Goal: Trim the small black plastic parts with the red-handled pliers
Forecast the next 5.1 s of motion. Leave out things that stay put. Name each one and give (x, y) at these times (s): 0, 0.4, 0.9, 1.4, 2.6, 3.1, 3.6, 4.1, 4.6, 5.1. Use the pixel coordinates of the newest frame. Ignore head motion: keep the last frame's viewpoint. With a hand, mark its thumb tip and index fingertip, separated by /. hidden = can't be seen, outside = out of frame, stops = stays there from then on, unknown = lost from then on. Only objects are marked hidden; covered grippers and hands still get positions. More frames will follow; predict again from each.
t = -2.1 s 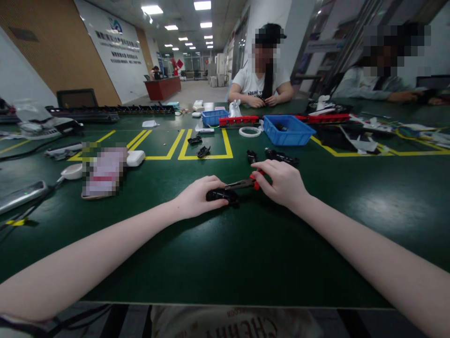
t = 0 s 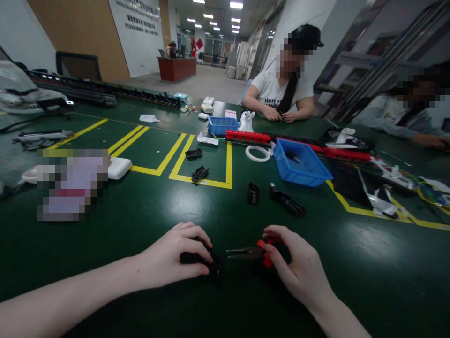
red-handled pliers: (259, 253) (257, 251) (254, 241) (256, 239) (246, 261) (246, 257) (248, 258) stops
small black plastic part: (207, 263) (206, 263) (208, 250) stops
left hand: (207, 268)/(213, 264) (208, 269)/(215, 263) (208, 257)/(211, 255) (202, 260)/(210, 253) (204, 256)/(208, 251) (203, 259)/(207, 252) (204, 259)/(208, 252) (203, 257)/(207, 252) (204, 260)/(209, 254) (205, 264)/(205, 252)
right hand: (267, 240)/(263, 231) (266, 243)/(263, 230) (258, 235)/(257, 225) (261, 254)/(261, 222) (254, 272)/(260, 248) (253, 271)/(259, 249) (253, 273)/(259, 251) (254, 274)/(257, 250) (257, 274)/(258, 249) (258, 272)/(259, 243)

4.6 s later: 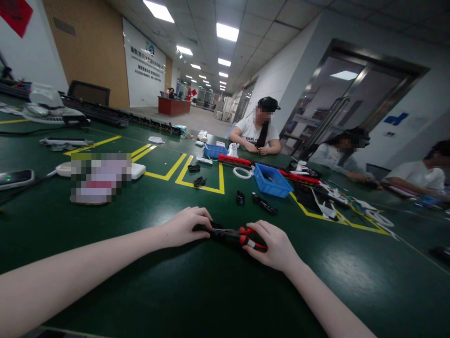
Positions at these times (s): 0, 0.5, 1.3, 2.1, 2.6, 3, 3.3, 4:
small black plastic part: (210, 229) (209, 230) (207, 234) (207, 239) stops
left hand: (208, 236)/(211, 233) (209, 238)/(209, 231) (212, 247)/(226, 218) (213, 257)/(221, 222) (212, 254)/(222, 230) (214, 252)/(217, 231) (214, 251)/(218, 234) (213, 248)/(217, 233)

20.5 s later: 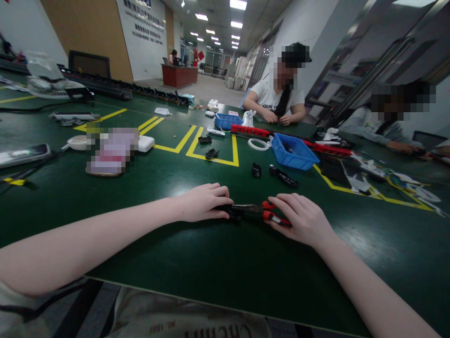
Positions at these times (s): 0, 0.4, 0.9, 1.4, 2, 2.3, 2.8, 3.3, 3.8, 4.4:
red-handled pliers: (262, 210) (262, 210) (262, 210) (264, 205) (266, 209) (270, 204) (265, 210) (256, 210) (254, 207) (251, 200)
small black plastic part: (226, 211) (226, 211) (227, 212) (228, 212) (232, 209) (229, 206) (229, 209) (227, 208) (227, 205) (223, 199)
left hand: (228, 216)/(233, 206) (227, 217)/(234, 206) (226, 217)/(236, 206) (226, 216)/(237, 206) (219, 197)/(231, 201) (230, 209)/(237, 197) (228, 216)/(236, 211) (227, 215)/(231, 212) (228, 213)/(229, 209) (226, 207)/(227, 204)
right hand: (269, 217)/(268, 199) (268, 219)/(267, 202) (267, 219)/(266, 203) (269, 213)/(271, 194) (272, 212)/(269, 198) (275, 210)/(270, 194) (262, 218)/(268, 204) (252, 220)/(259, 206) (252, 217)/(257, 206) (256, 195)/(254, 199)

